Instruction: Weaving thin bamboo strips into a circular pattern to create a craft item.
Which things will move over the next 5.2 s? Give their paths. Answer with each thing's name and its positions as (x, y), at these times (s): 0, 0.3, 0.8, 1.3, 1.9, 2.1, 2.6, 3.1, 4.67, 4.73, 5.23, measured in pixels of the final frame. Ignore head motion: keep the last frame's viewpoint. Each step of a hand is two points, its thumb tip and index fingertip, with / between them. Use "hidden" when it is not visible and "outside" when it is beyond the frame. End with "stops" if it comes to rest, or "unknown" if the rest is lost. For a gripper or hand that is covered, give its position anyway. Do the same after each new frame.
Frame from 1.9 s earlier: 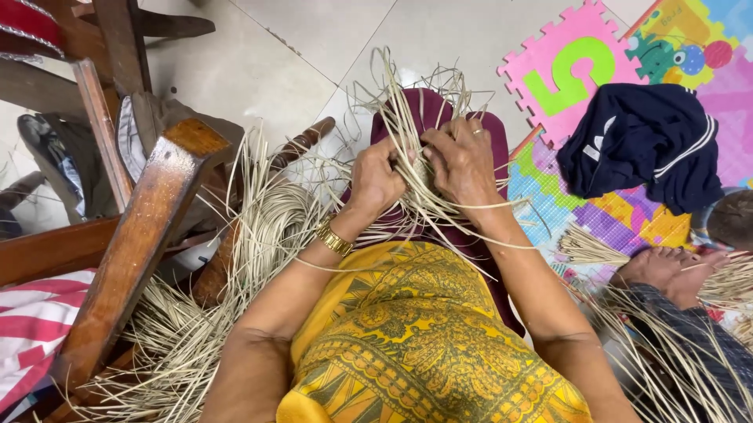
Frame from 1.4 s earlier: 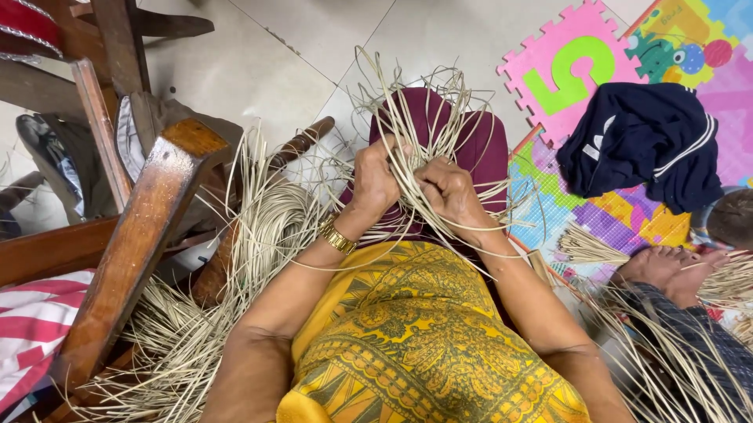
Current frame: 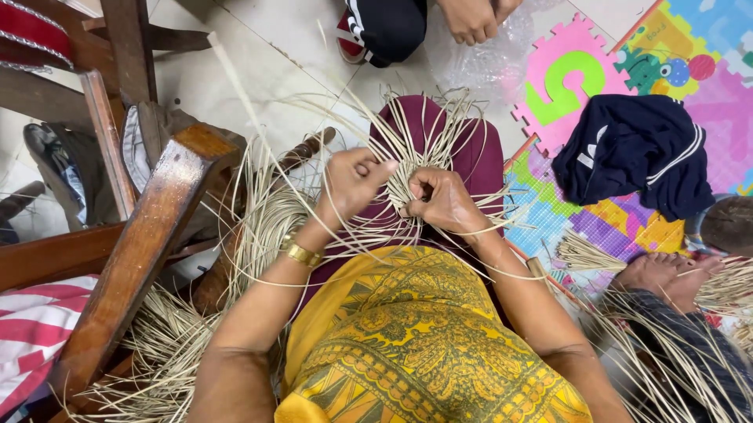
left hand: (392, 168)/(383, 166) (401, 153)/(400, 164) (380, 137)/(383, 148) (396, 137)/(400, 139) (390, 139)/(393, 143) (399, 154)/(391, 156) (388, 113)/(384, 118) outside (348, 49)/(346, 74) (365, 77)/(356, 106) (388, 119)/(379, 127)
right hand: (408, 208)/(417, 200) (420, 214)/(412, 194) (542, 247)/(543, 216) (415, 162)/(414, 153) (404, 167)/(407, 176) (407, 169)/(410, 180) (400, 172)/(409, 185) (401, 175)/(410, 188) (401, 173)/(410, 186) (400, 174)/(411, 184) (394, 180)/(409, 188)

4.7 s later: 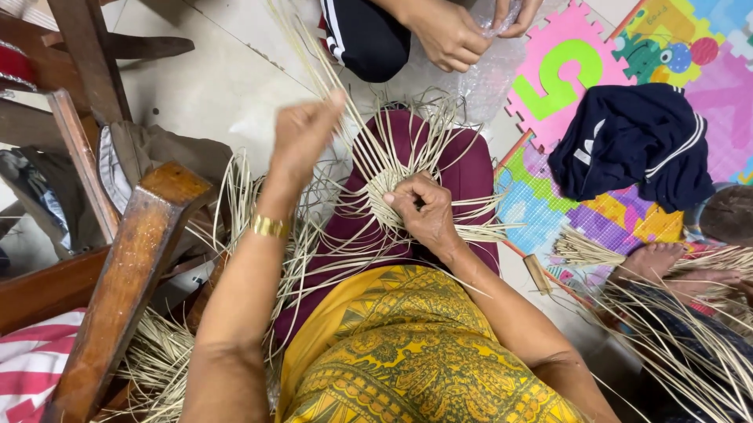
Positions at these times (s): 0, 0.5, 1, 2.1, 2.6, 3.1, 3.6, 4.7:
circular woven bamboo piece with radiating strips: (392, 194) (391, 196) (388, 200) (383, 208) (382, 207) (382, 207) (380, 205) (372, 216)
left hand: (346, 103)/(339, 130) (374, 140)/(365, 148) unknown
right hand: (386, 196)/(398, 206) (381, 202)/(396, 210) (380, 205)/(395, 211) (374, 211)/(390, 213) (374, 211)/(389, 214) (373, 210)/(389, 213) (374, 211)/(387, 210) (353, 252)/(359, 249)

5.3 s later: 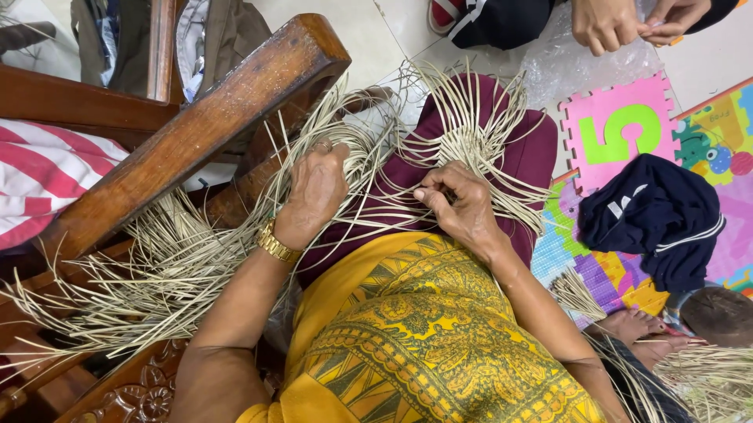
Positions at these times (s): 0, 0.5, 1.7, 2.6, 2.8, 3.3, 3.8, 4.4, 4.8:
single long thin bamboo strip: hidden hidden (496, 214) (433, 189) (378, 151) (391, 16) (462, 78) (545, 82) (481, 64)
left hand: (338, 163)/(345, 163) (342, 162)/(345, 161) (367, 214)/(382, 210) (383, 199)/(409, 196) (143, 178)/(177, 151) (382, 53)/(400, 54) (461, 39)/(470, 46) (430, 17)/(450, 25) outside
right hand: (417, 190)/(425, 190) (416, 190)/(423, 190) (624, 220)/(632, 221) (556, 166)/(535, 165) (620, 176)/(612, 165) (528, 148)/(524, 152) (492, 124)/(485, 128) (616, 73)/(607, 79) (639, 72)/(637, 77)

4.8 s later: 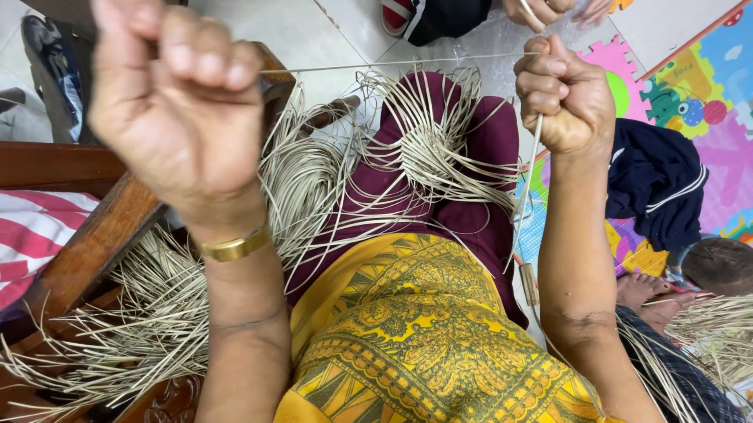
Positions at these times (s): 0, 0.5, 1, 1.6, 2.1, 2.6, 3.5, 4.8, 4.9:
circular woven bamboo piece with radiating strips: (428, 153) (428, 153) (428, 153) (408, 152) (404, 154) (407, 159) stops
single long thin bamboo strip: (388, 63) (334, 109) (321, 74) (268, 130) (254, 134) (260, 135) (266, 140) stops
left hand: (105, 15)/(140, 30) outside/(6, 109) (117, 188)/(72, 127) (392, 137)/(386, 131) (386, 135)/(386, 146) (393, 145)/(387, 154) (391, 139)/(397, 140) stops
right hand: (556, 41)/(554, 46) (536, 82)/(523, 78) (582, 81)/(582, 88) (410, 136)/(418, 128) (413, 148)/(413, 118) (393, 120)/(396, 114) (407, 119)/(405, 116) (417, 141)/(420, 144) (412, 157)/(410, 162)

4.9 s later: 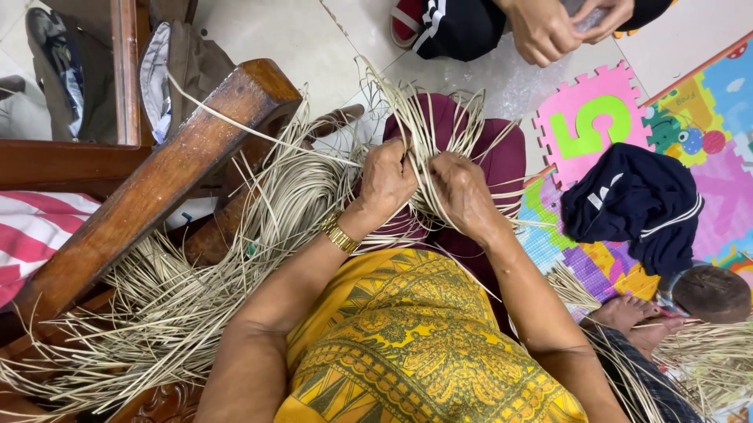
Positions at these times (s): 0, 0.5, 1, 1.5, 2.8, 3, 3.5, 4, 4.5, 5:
circular woven bamboo piece with radiating strips: (428, 180) (421, 180) (426, 181) (463, 181) (483, 208) (479, 209) (475, 192) (428, 181) (411, 179) (406, 177)
single long thin bamboo strip: (288, 145) (291, 139) (319, 143) (315, 150) (395, 177) (394, 180) (365, 177) (265, 156) (251, 168) (239, 170)
right hand: (429, 175)/(426, 180) (413, 185)/(428, 176) (418, 211)/(447, 187) (448, 170)/(463, 168) (486, 184)/(475, 171) (483, 185)/(471, 179) (468, 175)/(462, 181) (433, 163)/(431, 152) (409, 168)/(402, 170) (401, 186)/(413, 169)

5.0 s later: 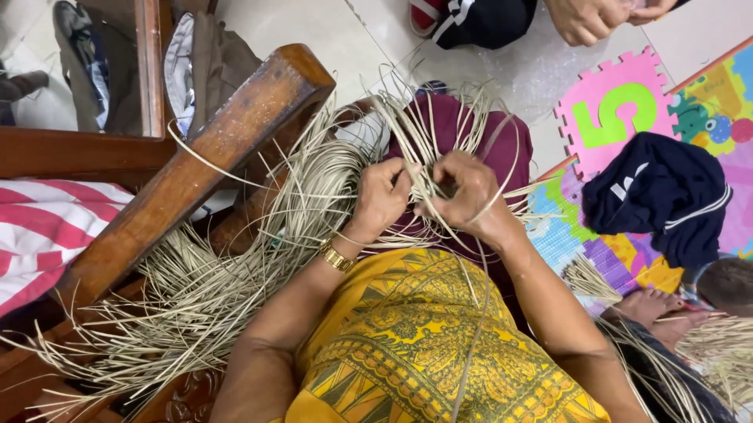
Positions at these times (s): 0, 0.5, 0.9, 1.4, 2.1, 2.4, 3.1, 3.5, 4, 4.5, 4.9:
single long thin bamboo strip: (265, 187) (254, 198) (251, 198) (282, 94) (293, 115) (291, 113) (302, 108) stops
left hand: (410, 171)/(417, 180) (415, 168)/(413, 175) (413, 170)/(405, 183) outside (415, 175)/(408, 165) (418, 177)/(407, 166) (328, 168)/(339, 165) (336, 176)/(341, 175) (346, 173)/(342, 174) (339, 180)/(340, 185) (386, 197)/(391, 201)
right hand: (423, 200)/(435, 183) (412, 212)/(433, 161) (404, 227)/(420, 215) (402, 229)/(427, 221) (490, 232)/(477, 219) (559, 238)/(560, 221) (515, 195)/(522, 167) (487, 185)/(488, 166) (480, 189)/(484, 169) (480, 191)/(480, 172) (452, 207)/(459, 168)

